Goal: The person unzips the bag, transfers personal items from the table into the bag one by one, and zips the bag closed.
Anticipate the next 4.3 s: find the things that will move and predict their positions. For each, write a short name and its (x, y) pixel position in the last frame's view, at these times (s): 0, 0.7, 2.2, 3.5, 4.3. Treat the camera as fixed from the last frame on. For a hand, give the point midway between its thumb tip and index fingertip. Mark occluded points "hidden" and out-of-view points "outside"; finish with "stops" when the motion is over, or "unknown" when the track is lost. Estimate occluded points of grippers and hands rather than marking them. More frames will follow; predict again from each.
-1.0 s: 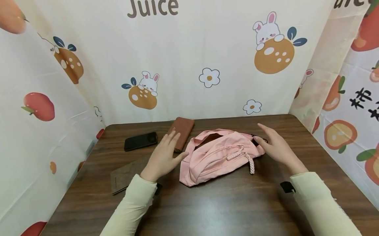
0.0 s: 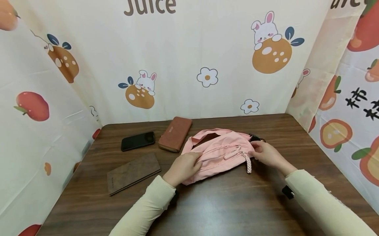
pink waist bag: (220, 153) (219, 153) (213, 153) (210, 151) (214, 150)
left hand: (202, 158) (212, 151) (246, 166) (236, 157) (225, 155)

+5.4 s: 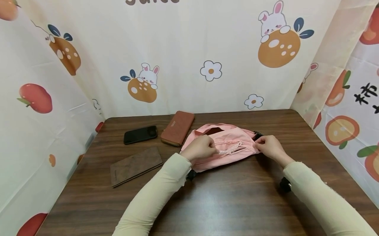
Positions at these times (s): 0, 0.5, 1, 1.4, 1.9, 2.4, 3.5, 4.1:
left hand: (215, 154) (201, 157) (183, 162) (171, 168) (172, 170) (177, 171) (180, 172) (180, 172)
right hand: (257, 146) (256, 146) (256, 146) (257, 145) (256, 145) (256, 145) (235, 146) (234, 153)

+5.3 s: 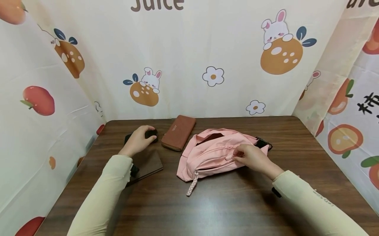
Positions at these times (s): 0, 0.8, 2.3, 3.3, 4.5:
black smartphone: (146, 137) (144, 137) (143, 139) (145, 138) (168, 138)
left hand: (154, 133) (144, 136) (141, 140) (142, 139) (168, 139)

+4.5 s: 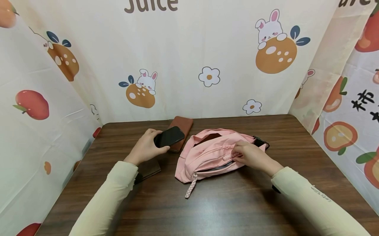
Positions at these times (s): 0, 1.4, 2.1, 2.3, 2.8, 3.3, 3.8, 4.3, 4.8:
black smartphone: (165, 139) (207, 157) (220, 162) (223, 163) (223, 164) (224, 166) (226, 168) stops
left hand: (165, 140) (206, 158) (220, 165) (222, 165) (222, 167) (223, 169) (223, 172) stops
right hand: (234, 159) (235, 157) (236, 154) (237, 152) (235, 151) (236, 150) (236, 152) (227, 156) (224, 155)

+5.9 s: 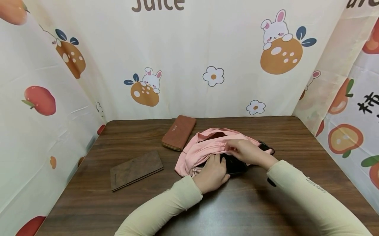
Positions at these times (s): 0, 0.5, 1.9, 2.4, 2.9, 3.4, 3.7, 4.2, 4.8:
black smartphone: (230, 165) (227, 162) (221, 158) (221, 157) (214, 157) stops
left hand: (227, 167) (224, 166) (214, 160) (216, 162) (209, 153) (190, 151) (176, 151) (147, 150) (134, 166)

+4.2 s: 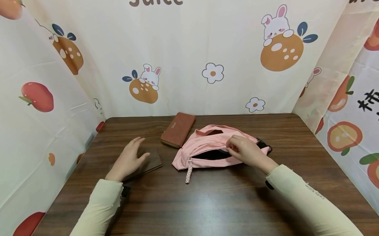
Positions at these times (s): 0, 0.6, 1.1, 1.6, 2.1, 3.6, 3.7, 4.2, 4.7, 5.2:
flat dark brown wallet: (141, 167) (136, 165) (136, 165) (139, 164) (146, 159) (193, 161) (196, 161) (209, 161) (215, 163) (222, 164)
left hand: (146, 147) (133, 164) (134, 168) (137, 165) (143, 161) (189, 165) (192, 165) (206, 164) (212, 167) (219, 168)

